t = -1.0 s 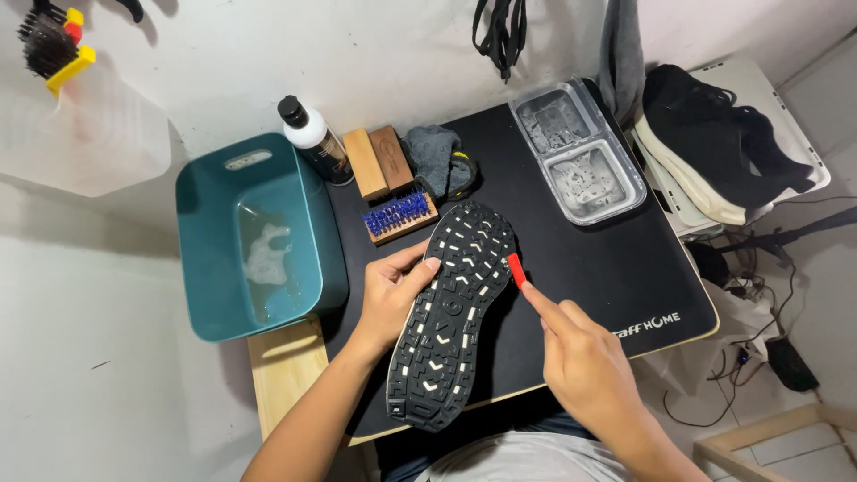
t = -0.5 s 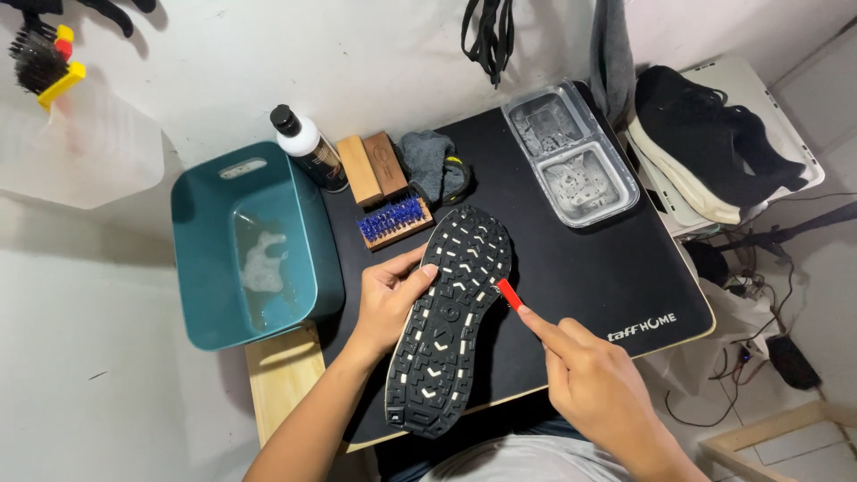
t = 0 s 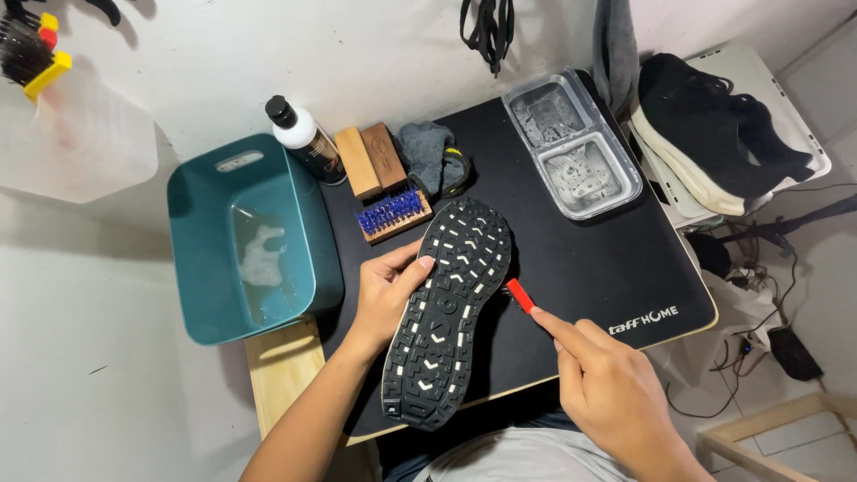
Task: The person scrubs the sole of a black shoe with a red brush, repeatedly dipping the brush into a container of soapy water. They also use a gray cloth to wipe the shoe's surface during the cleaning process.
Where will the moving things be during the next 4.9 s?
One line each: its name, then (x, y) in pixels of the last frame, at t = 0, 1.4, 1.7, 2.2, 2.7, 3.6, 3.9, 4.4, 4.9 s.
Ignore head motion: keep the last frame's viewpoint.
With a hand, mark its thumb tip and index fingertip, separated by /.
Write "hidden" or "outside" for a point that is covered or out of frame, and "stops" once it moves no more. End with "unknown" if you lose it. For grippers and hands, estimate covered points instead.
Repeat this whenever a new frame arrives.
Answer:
small red brush: (522, 299) (491, 308) (501, 301) (490, 321) (497, 333) (480, 362) (489, 358) (479, 388) (500, 377)
right hand: (571, 347)/(538, 311) (548, 348)/(504, 318) (556, 340)/(519, 313) (548, 361)/(505, 329) (551, 369)/(514, 344) (537, 391)/(497, 367) (547, 385)/(508, 363) (526, 405)/(496, 388) (557, 389)/(517, 379)

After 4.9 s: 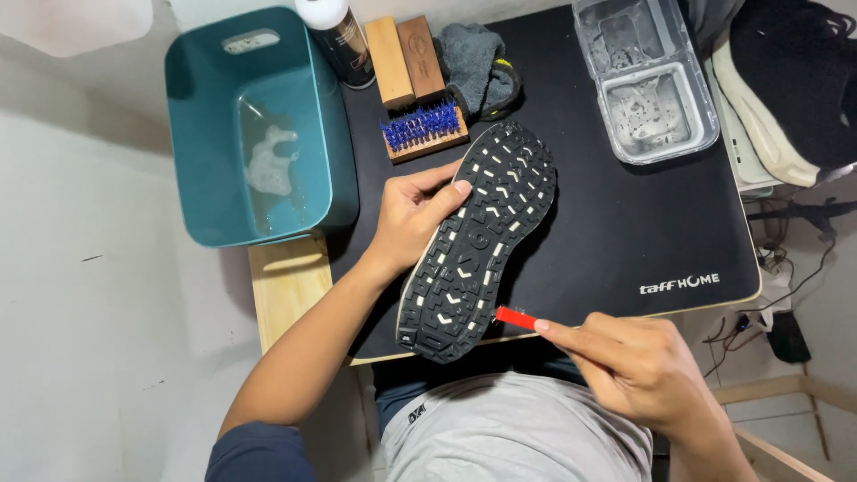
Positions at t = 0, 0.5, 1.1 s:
small red brush: (521, 320) (518, 324) (541, 322)
left hand: (465, 185)/(475, 161) (460, 182)/(474, 166) (450, 174)/(471, 166)
right hand: (580, 340)/(541, 324) (571, 339)/(539, 328) (582, 344)/(564, 329)

